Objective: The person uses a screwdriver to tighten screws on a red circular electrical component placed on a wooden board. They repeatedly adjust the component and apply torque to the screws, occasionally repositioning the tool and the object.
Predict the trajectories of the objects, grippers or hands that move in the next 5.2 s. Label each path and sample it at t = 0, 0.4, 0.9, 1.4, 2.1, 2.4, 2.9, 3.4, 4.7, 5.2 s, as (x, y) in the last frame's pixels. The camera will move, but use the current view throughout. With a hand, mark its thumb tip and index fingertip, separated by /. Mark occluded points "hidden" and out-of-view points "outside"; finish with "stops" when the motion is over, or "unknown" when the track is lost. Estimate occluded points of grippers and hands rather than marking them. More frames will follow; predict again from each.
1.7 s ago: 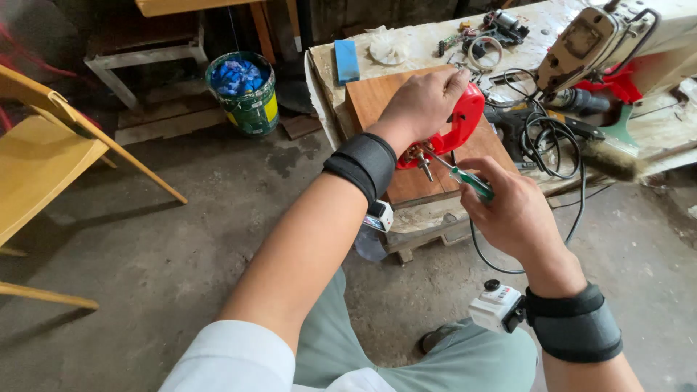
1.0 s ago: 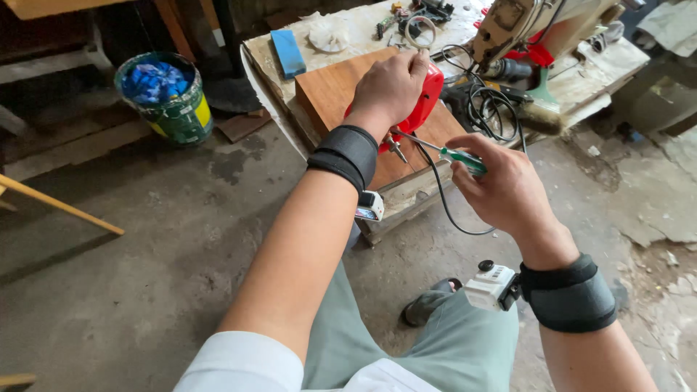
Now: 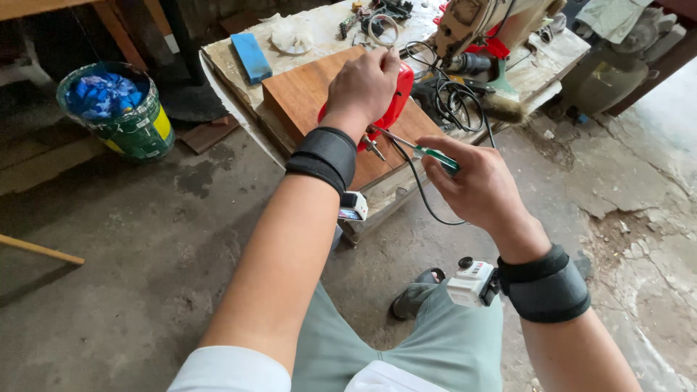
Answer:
red electric blower motor housing: (381, 107) (383, 103) (382, 107) (389, 120) (391, 116) (389, 114) (384, 116) (388, 122) (386, 130) (393, 115)
green-handled screwdriver: (421, 151) (429, 143) (423, 150) (432, 154) (447, 155) (455, 153) (453, 156) (451, 153) (465, 185) (457, 174)
left hand: (396, 49)/(393, 63) (394, 48)/(392, 62) (397, 50)/(391, 65) (416, 85)/(416, 68) (416, 75)/(421, 66) (408, 70)/(422, 61) (402, 68)/(403, 68) (398, 78)/(395, 79) (395, 126)/(394, 89) (413, 77)/(385, 84)
right hand: (426, 162)/(420, 143) (432, 154)/(427, 135) (424, 162)/(420, 142) (435, 168)/(431, 148) (452, 167)/(447, 146) (463, 166)/(459, 144) (463, 170)/(459, 148) (459, 164)/(453, 140) (470, 197)/(465, 179) (460, 190)/(457, 168)

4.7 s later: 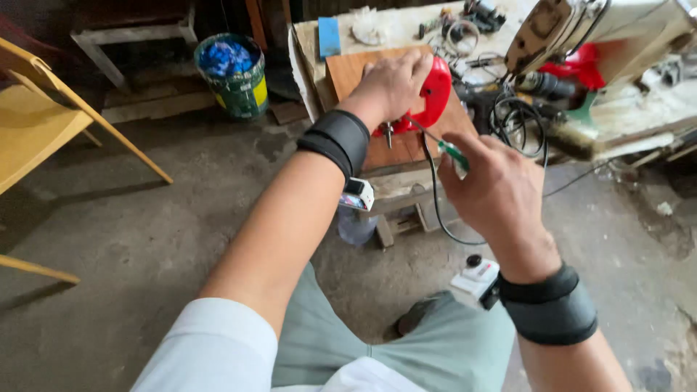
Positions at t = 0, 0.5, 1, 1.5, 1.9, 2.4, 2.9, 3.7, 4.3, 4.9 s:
red electric blower motor housing: (416, 100) (421, 83) (417, 87) (418, 87) (417, 85) (416, 85) (419, 86) (412, 84) stops
green-handled screwdriver: (442, 144) (447, 139) (452, 148) (436, 136) (431, 140) (427, 141) (422, 161) (416, 139) (422, 141) (423, 143)
left hand: (425, 98)/(433, 61) (443, 45)/(424, 54) (439, 44)/(425, 55) (436, 42)/(423, 50) (435, 41)/(422, 48) (446, 48)/(424, 52) (446, 52)/(423, 55) (443, 49)/(419, 52) (442, 45)/(419, 51) (444, 42)/(420, 50)
right hand: (443, 156)/(444, 140) (447, 156)/(450, 134) (451, 161)/(453, 142) (438, 146)/(438, 130) (433, 151)/(432, 137) (426, 150)/(424, 132) (425, 177)/(424, 159) (414, 146)/(414, 131) (421, 149)/(419, 134) (422, 152)/(421, 135)

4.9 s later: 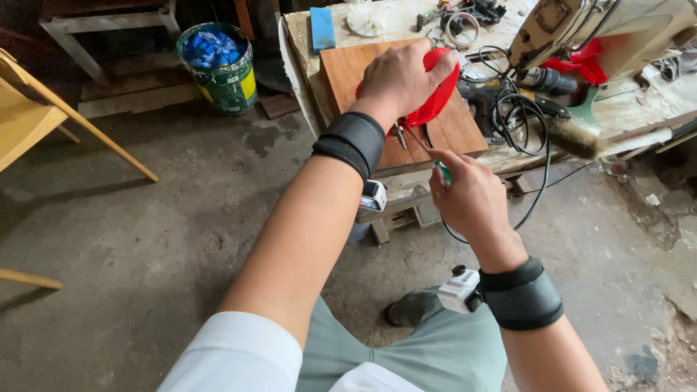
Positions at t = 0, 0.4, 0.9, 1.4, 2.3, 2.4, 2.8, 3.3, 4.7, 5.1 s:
red electric blower motor housing: (420, 95) (421, 96) (419, 104) (423, 113) (425, 100) (427, 100) (425, 99) (423, 101) (423, 111) (425, 105)
green-handled screwdriver: (435, 160) (431, 172) (423, 175) (437, 181) (431, 171) (431, 171) (429, 171) (430, 164) (428, 165) (431, 153)
left hand: (457, 54)/(428, 60) (459, 50)/(429, 61) (460, 61)/(432, 73) (461, 75)/(438, 86) (465, 62)/(437, 74) (465, 60)/(435, 71) (464, 57)/(434, 68) (463, 59)/(433, 71) (466, 72)/(442, 86) (467, 68)/(443, 78)
right hand: (434, 170)/(432, 152) (429, 181)/(426, 161) (423, 183)/(419, 163) (437, 191)/(435, 169) (432, 184)/(429, 161) (431, 183)/(429, 162) (430, 182)/(428, 162) (431, 173)/(426, 154) (426, 181)/(428, 160) (431, 172)/(432, 150)

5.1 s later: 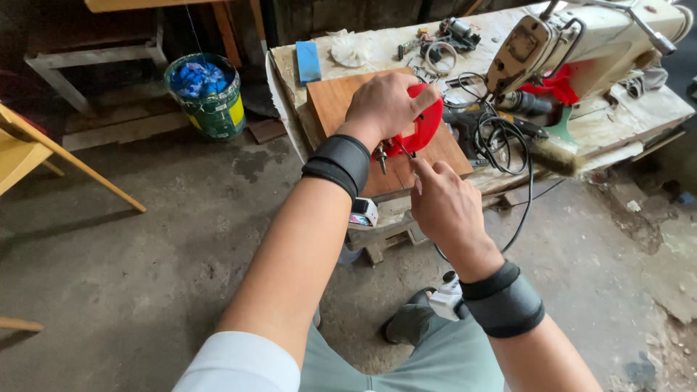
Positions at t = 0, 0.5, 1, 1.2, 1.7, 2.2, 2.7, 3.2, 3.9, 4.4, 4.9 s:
red electric blower motor housing: (405, 122) (406, 125) (406, 133) (405, 136) (402, 141) (401, 140) (404, 140) (403, 138) (400, 138) stops
green-handled screwdriver: (414, 167) (418, 178) (425, 188) (416, 197) (430, 200) (425, 195) (432, 195) (431, 198) (424, 201) (419, 193) (403, 195)
left hand: (441, 87)/(421, 96) (440, 89)/(417, 101) (428, 108)/(421, 103) (429, 89)/(421, 105) (423, 89)/(414, 102) (426, 89)/(409, 112) (429, 89)/(413, 112) (428, 89)/(413, 112) (426, 88)/(411, 112) stops
right hand: (416, 185)/(415, 164) (418, 189)/(416, 169) (425, 206)/(430, 179) (414, 217)/(420, 189) (427, 215)/(435, 191) (419, 210)/(426, 187) (429, 209)/(435, 187) (426, 210)/(432, 186) (419, 215)/(423, 190) (414, 206)/(417, 179) (396, 201)/(397, 175)

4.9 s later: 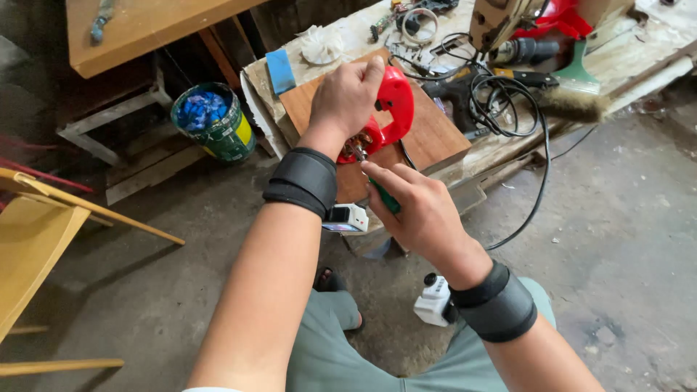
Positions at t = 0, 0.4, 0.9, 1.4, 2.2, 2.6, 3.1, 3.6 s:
green-handled screwdriver: (375, 184) (377, 189) (430, 219) (388, 195) (391, 194) (421, 202) (404, 182) (393, 181)
right hand: (369, 191)/(362, 165) (377, 203)/(370, 176) (437, 229)/(434, 210) (388, 205)/(387, 187) (389, 202)/(388, 183) (425, 209)/(424, 192) (404, 190)/(403, 170) (390, 194)/(388, 168)

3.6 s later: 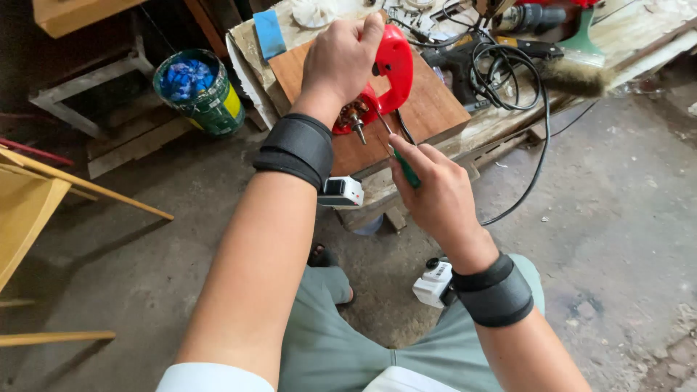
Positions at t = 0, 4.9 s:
red electric blower motor housing: (370, 81) (361, 98)
left hand: (380, 10)/(371, 46) (365, 52)/(362, 54)
right hand: (392, 165)/(391, 137) (401, 176)/(400, 150)

